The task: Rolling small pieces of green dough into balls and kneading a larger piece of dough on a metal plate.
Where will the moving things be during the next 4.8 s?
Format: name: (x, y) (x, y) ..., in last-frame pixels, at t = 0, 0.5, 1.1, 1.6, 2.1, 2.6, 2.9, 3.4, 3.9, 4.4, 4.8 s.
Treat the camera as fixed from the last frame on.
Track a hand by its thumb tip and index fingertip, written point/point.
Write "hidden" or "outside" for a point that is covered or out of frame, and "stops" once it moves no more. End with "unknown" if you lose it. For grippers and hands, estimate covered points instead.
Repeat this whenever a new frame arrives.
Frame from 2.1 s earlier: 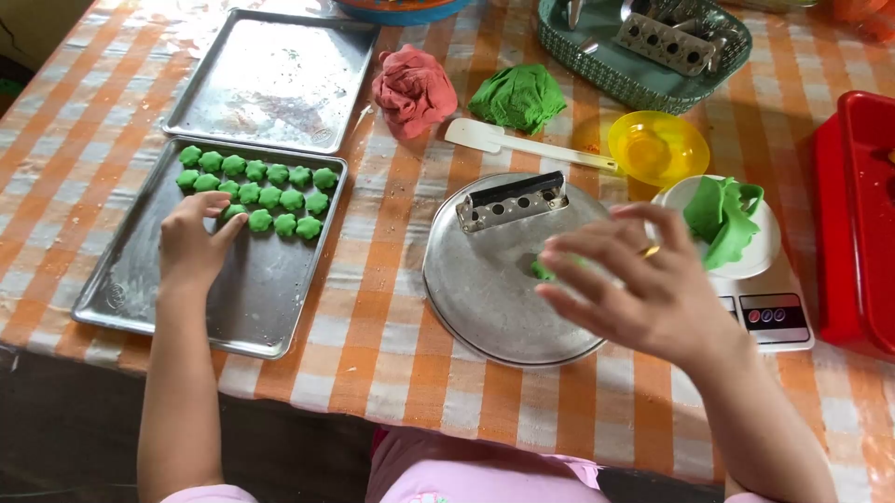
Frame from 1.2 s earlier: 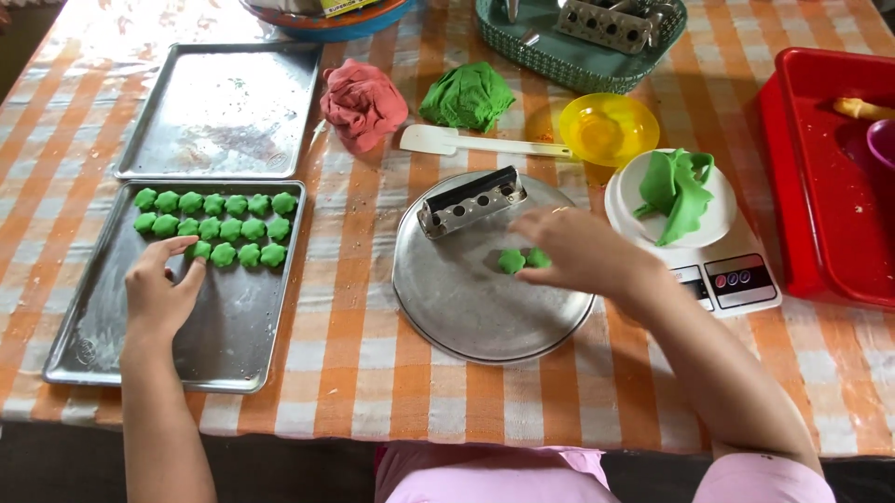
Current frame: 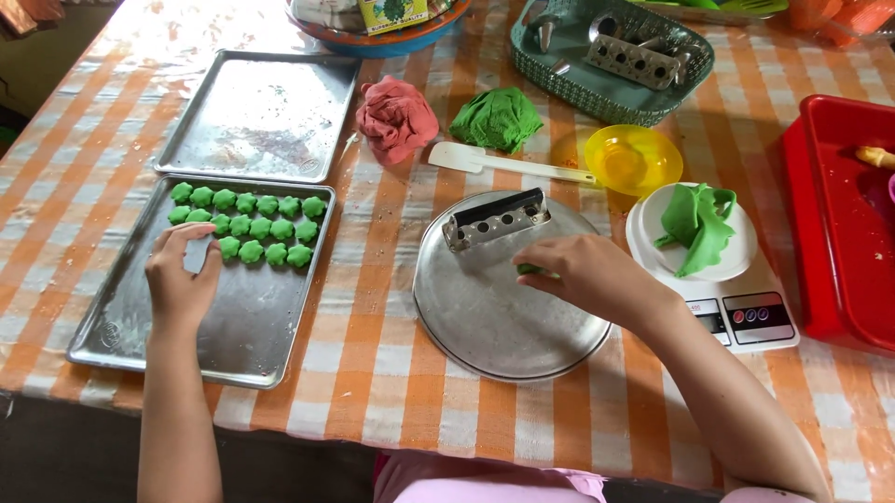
green flower-shaped dough piece: (529, 268) hidden hidden (285, 203) (173, 238) (190, 236) (192, 240) (199, 237) stops
left hand: (212, 245)/(212, 230) (340, 270)/(350, 253) (470, 335)/(485, 285) (274, 192)/(281, 184) (183, 238)/(183, 225) (207, 236)/(196, 226) (210, 242)/(189, 227) (213, 238)/(193, 227) (213, 237)/(196, 228) (211, 235)/(195, 226) (205, 228)/(191, 222)
right hand: (519, 282)/(515, 266) (496, 311)/(489, 312) (462, 326)/(453, 318) (501, 294)/(490, 282) (517, 283)/(517, 262) (521, 283)/(521, 262) (537, 279)/(539, 244) (553, 308)/(570, 267) (565, 289)/(561, 273) stops

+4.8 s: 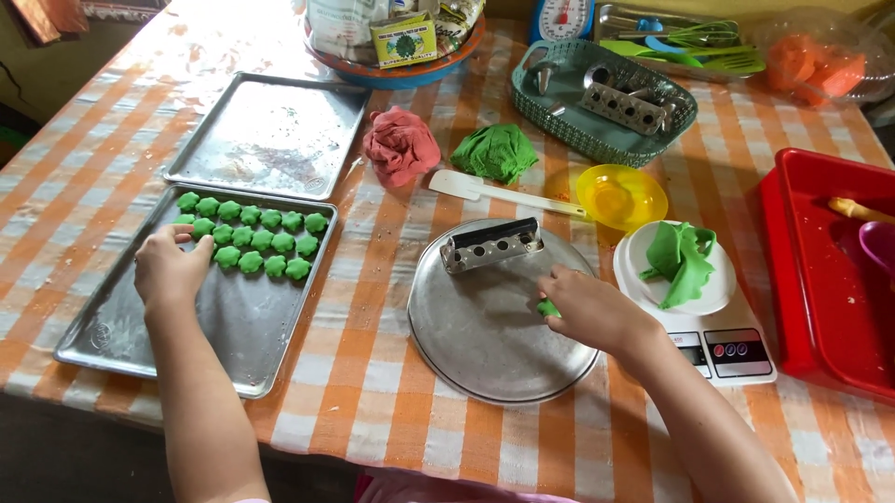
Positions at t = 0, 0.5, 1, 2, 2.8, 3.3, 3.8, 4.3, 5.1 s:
green flower-shaped dough piece: (548, 307) (552, 308) (475, 327) (147, 224) (172, 235) (187, 242) stops
left hand: (208, 239)/(193, 233) (203, 228)/(191, 222) (412, 306)/(401, 263) (152, 232)/(139, 224) (172, 244)/(170, 244) (201, 208)/(159, 203) (261, 218)/(218, 207) (262, 223)/(229, 204) (258, 225)/(241, 199)
right hand: (553, 318)/(546, 304) (556, 326)/(545, 304) (479, 330)/(471, 328) (444, 346)/(438, 335) (446, 345)/(439, 336) (448, 344)/(441, 335) (449, 347)/(446, 341) (465, 343)/(462, 341) (668, 213)/(682, 229)

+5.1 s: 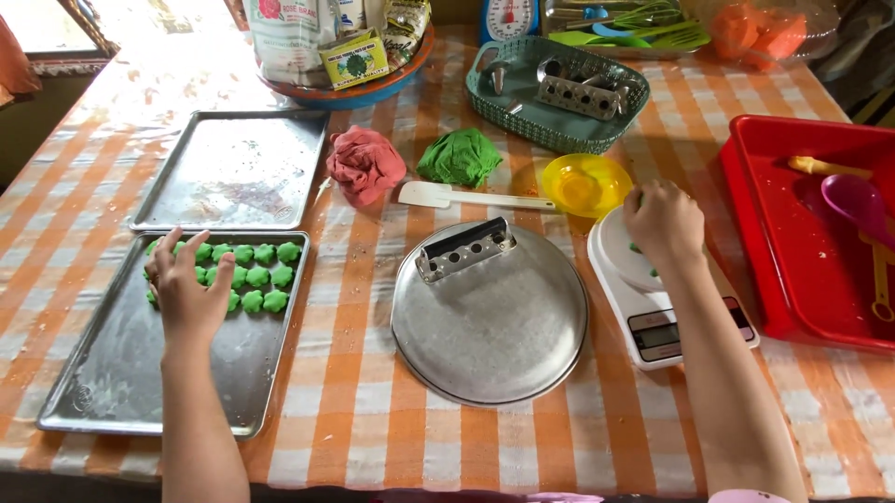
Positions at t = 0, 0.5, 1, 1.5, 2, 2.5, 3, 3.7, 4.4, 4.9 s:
leftover piece of green dough: (647, 231) (645, 218) (640, 205) (635, 207) (632, 207) (632, 207) (632, 209) (643, 207) (537, 263) (534, 301)
white spatula: (471, 198) (471, 198) (463, 187) (428, 182) (408, 169) (422, 168) (441, 175) (451, 192) stops
left hand: (228, 259)/(207, 235) (392, 250)/(398, 224) (421, 221)/(419, 197) (386, 192)/(396, 174) (399, 141)/(394, 134) (425, 118)/(409, 118) (387, 161)/(389, 167) (428, 158)/(438, 122) (558, 357)/(566, 357) (538, 313)/(501, 313)
right hand: (631, 192)/(647, 204) (628, 195)/(637, 212) (616, 196)/(640, 193) (616, 200)/(635, 201) (614, 202)/(635, 202) (613, 199)/(634, 201) (614, 200)/(632, 200) (623, 189)/(635, 194) (605, 297)/(553, 294) (574, 284)/(533, 254)

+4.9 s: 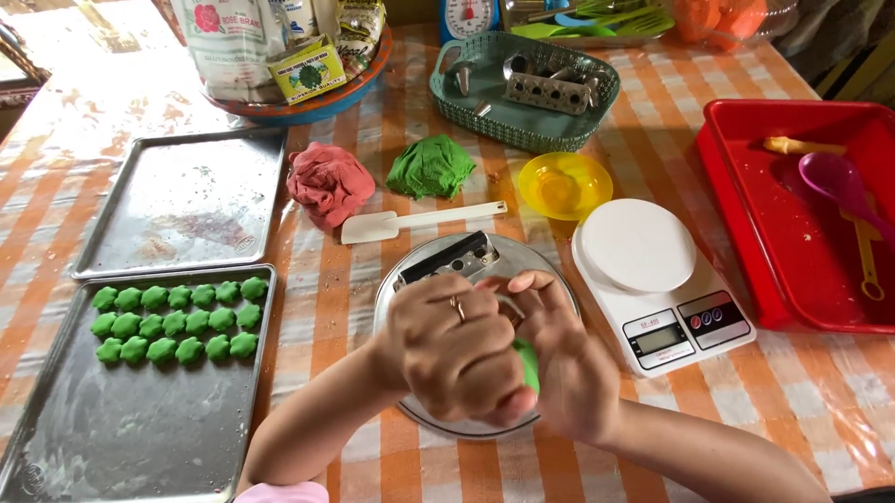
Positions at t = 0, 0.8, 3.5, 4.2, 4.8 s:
leftover piece of green dough: (522, 363) (664, 272) hidden hidden (591, 340)
left hand: (528, 385)/(485, 375) (502, 359)/(487, 361) unknown
right hand: (565, 333)/(515, 293) (706, 229)/(700, 254) (584, 257)/(607, 202) (623, 251)/(634, 236) (612, 336)/(614, 288)

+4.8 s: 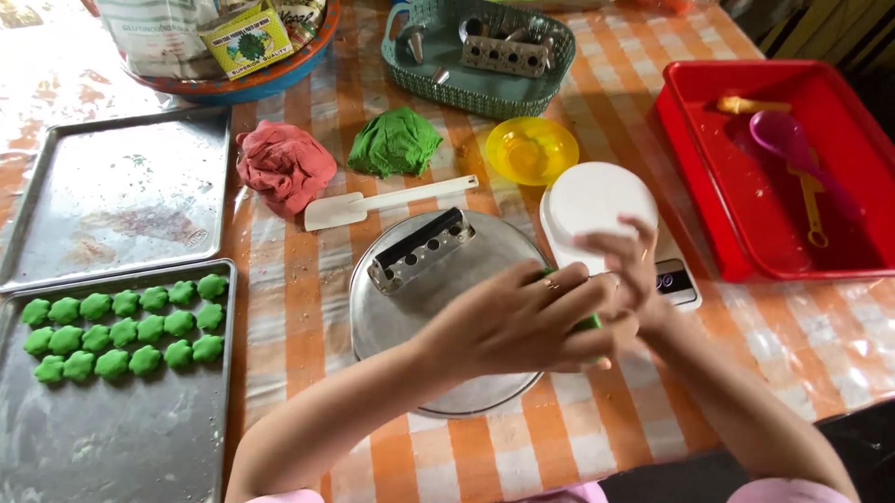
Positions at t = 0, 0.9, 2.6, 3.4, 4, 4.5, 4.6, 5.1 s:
leftover piece of green dough: (576, 310) (603, 199) (603, 203) (491, 317) (490, 323) (509, 291) (520, 274) (589, 199)
metal dough cutter with black handle: (420, 250) (420, 250) (420, 250) (435, 235) (379, 198) (352, 253) stops
left hand: (604, 323)/(616, 321) (489, 274)/(453, 243) (267, 391)/(267, 375) (410, 242)/(414, 231) (343, 205)/(362, 188) (382, 177)/(347, 206) (371, 214)/(371, 204) (372, 220)/(387, 198)
right hand: (590, 303)/(589, 256) (596, 234)/(600, 184) (583, 228)/(584, 197) (510, 339)/(505, 313) (419, 292)/(414, 242) (507, 322)/(481, 283) (518, 312)/(493, 268) (547, 211)/(567, 167)

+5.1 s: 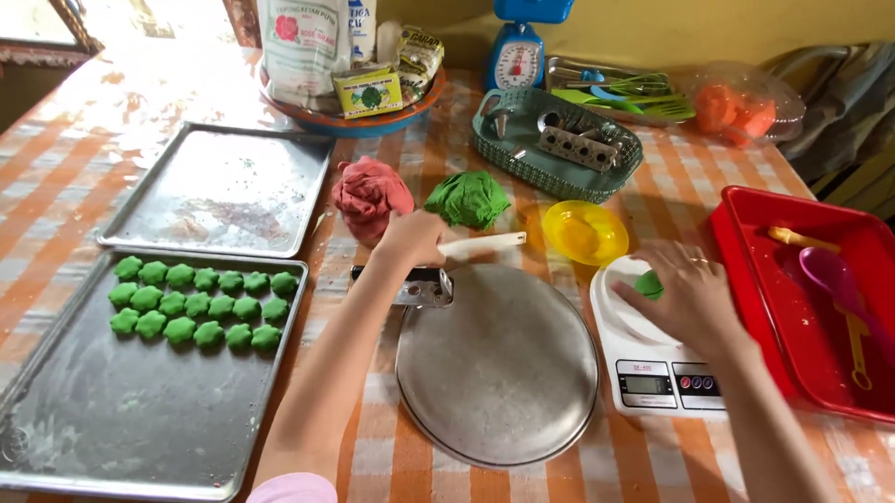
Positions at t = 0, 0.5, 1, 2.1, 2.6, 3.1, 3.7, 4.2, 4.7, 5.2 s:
white spatula: (457, 247) (472, 179) (519, 171) (512, 147) (515, 154) (473, 124) (498, 150) (512, 160) (525, 168) (527, 164)
left hand: (439, 259)/(455, 243) (493, 206)/(492, 180) (441, 239)/(442, 207) (450, 240)/(442, 207) (449, 239)/(441, 206) (442, 238)/(438, 204) (425, 224)/(430, 185) (436, 236)/(433, 204) (434, 233)/(434, 210) (436, 232)/(449, 214)
right hand: (612, 287)/(635, 252) (476, 216)/(493, 212) (494, 170)/(519, 172) (469, 181)/(481, 182) (466, 196)/(497, 195) (452, 162)/(466, 175) (464, 179)/(482, 199) (474, 193)/(481, 202) (482, 197)/(494, 207) (468, 197)/(497, 205)

